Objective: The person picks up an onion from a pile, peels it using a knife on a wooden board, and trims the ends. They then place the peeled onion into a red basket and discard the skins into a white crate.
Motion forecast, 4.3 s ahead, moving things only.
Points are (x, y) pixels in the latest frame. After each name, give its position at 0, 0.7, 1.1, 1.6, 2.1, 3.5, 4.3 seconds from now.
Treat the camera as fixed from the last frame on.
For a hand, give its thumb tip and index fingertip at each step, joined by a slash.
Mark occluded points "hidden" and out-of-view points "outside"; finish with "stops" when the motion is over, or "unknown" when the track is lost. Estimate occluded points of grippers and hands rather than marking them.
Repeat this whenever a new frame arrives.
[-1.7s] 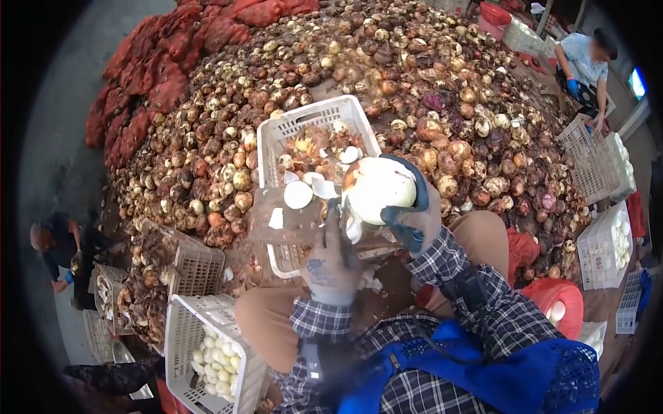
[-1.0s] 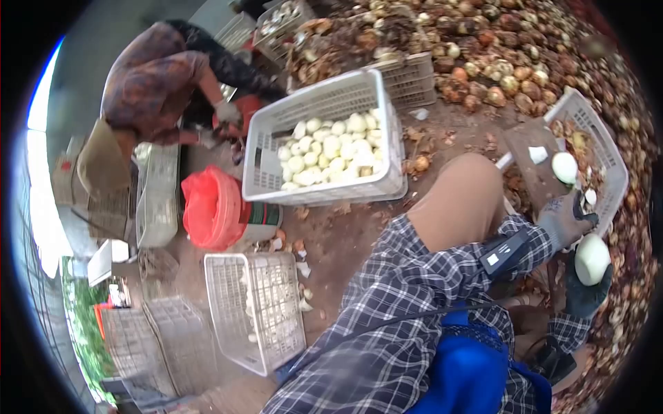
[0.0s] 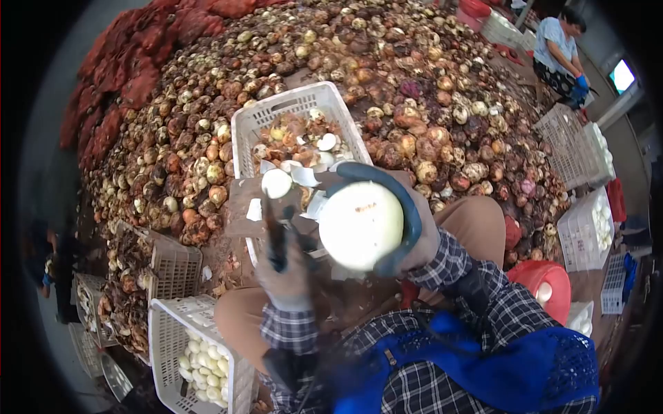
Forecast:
peeled white onion: (360, 225) (361, 215) (371, 194) (351, 209) (345, 209) (353, 204) (349, 216)
wooden-handled knife: (271, 228) (346, 251) (277, 209) (254, 203) (251, 236) (345, 237) (331, 248)
left hand: (297, 230)/(287, 217) (332, 267)/(321, 228) (290, 205)/(292, 196) (251, 183)/(264, 186) (247, 224)/(256, 228) (329, 272)/(321, 229) (333, 256)/(317, 228)
right hand: (384, 284)/(355, 170) (379, 241)/(351, 179) (385, 199)/(363, 172) (362, 200)/(349, 189) (351, 203)/(345, 191) (370, 231)/(348, 173) (354, 246)/(343, 183)

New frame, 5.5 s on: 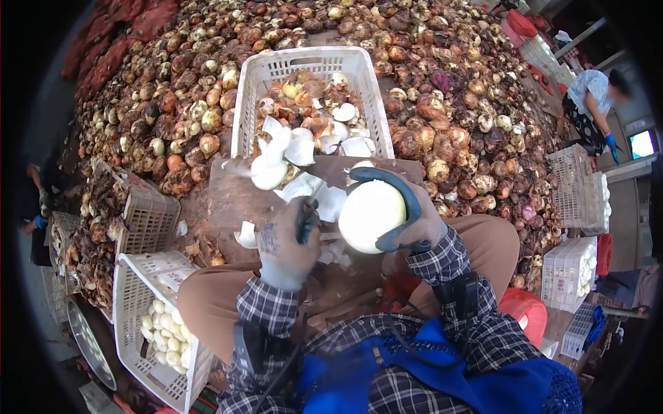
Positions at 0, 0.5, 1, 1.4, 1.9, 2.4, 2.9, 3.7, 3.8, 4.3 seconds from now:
peeled white onion: (372, 216) (384, 201) (579, 252) (530, 350) hidden hidden hidden hidden hidden hidden
wooden-handled knife: (310, 210) (294, 204) (294, 191) (312, 187) (317, 172) (310, 163) (308, 157) (305, 160) (301, 164) (339, 137)
large brown-skinned onion: hidden hidden hidden hidden (447, 148) (447, 148) (418, 129) (418, 126) (429, 115) (428, 169)
left hand: (316, 224)/(309, 199) (294, 223)/(290, 200) (308, 206)/(310, 205) (324, 212)/(318, 205) (319, 186)/(317, 181) (324, 168)/(321, 168) (318, 168)/(315, 167) (316, 176)/(316, 168) (313, 182)/(312, 170) (351, 145)/(346, 120)
right hand: (383, 246)/(363, 175) (414, 213)/(372, 158) (601, 270)/(589, 238) (540, 349)/(536, 346) (511, 248)/(519, 241) (462, 165)/(464, 165) (419, 139)/(424, 132) (436, 115)/(427, 113) (456, 105)/(443, 98) (458, 165)/(443, 157)

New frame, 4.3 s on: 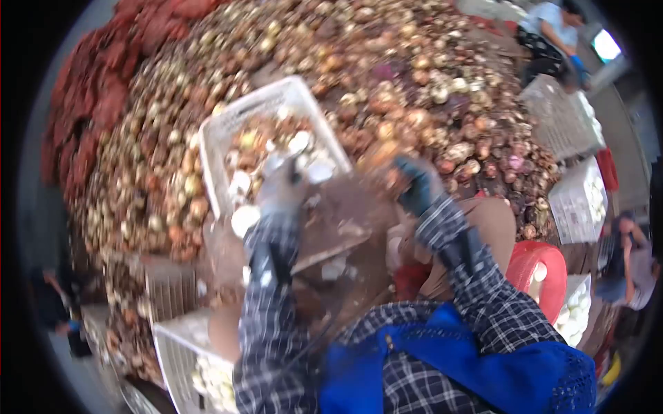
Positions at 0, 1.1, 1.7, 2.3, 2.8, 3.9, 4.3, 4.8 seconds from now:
wooden-handled knife: (291, 174) hidden (318, 170) (346, 227) (346, 226) (304, 221) (327, 209) (334, 227)
large brown-skinned onion: (385, 168) hidden hidden (365, 200) (358, 201) (361, 203) (356, 202) (363, 219)

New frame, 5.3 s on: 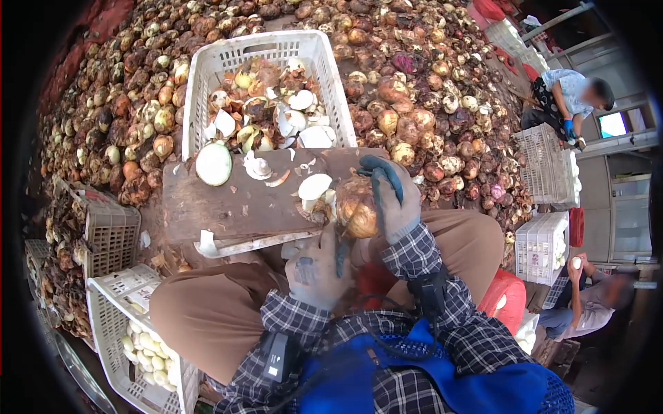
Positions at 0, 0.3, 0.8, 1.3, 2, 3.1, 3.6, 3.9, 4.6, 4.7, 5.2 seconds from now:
wooden-handled knife: (338, 223) (349, 223) (342, 219) (342, 207) (343, 185) (261, 175) (313, 232) (320, 236) (321, 252) (323, 249) (324, 246)
large brown-skinned onion: (358, 207) (354, 206) (352, 206) (353, 204) (354, 187) (352, 178) (376, 171) (380, 180) (377, 176) (375, 177) (372, 180)
left hand: (342, 260)/(328, 222) (345, 260)/(329, 229) (341, 250)/(319, 223) (345, 237)/(322, 216) (354, 218)/(329, 206) (270, 195)/(260, 190) (313, 253)/(320, 206) (320, 263)/(323, 213) (325, 266)/(327, 233) (326, 264)/(327, 233) (323, 258)/(328, 234)
right hand: (381, 176)/(373, 161) (373, 176)/(370, 157) (366, 175)/(364, 152) (363, 166)/(355, 153) (354, 161)/(360, 141) (348, 205)/(378, 150) (392, 207)/(372, 139) (386, 228)/(376, 138) (364, 219)/(393, 129) (360, 218)/(391, 130) (357, 223)/(391, 131)

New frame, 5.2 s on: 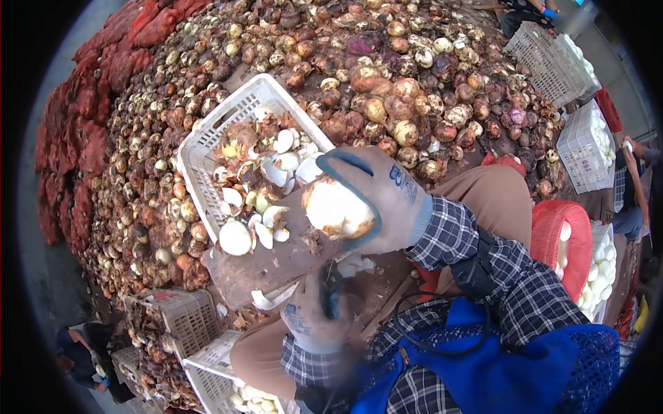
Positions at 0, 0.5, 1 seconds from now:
left hand: (335, 287)/(330, 267) (328, 296)/(323, 279) (336, 294)/(318, 266)
right hand: (349, 248)/(330, 157) (349, 242)/(331, 162) (342, 237)/(326, 171)

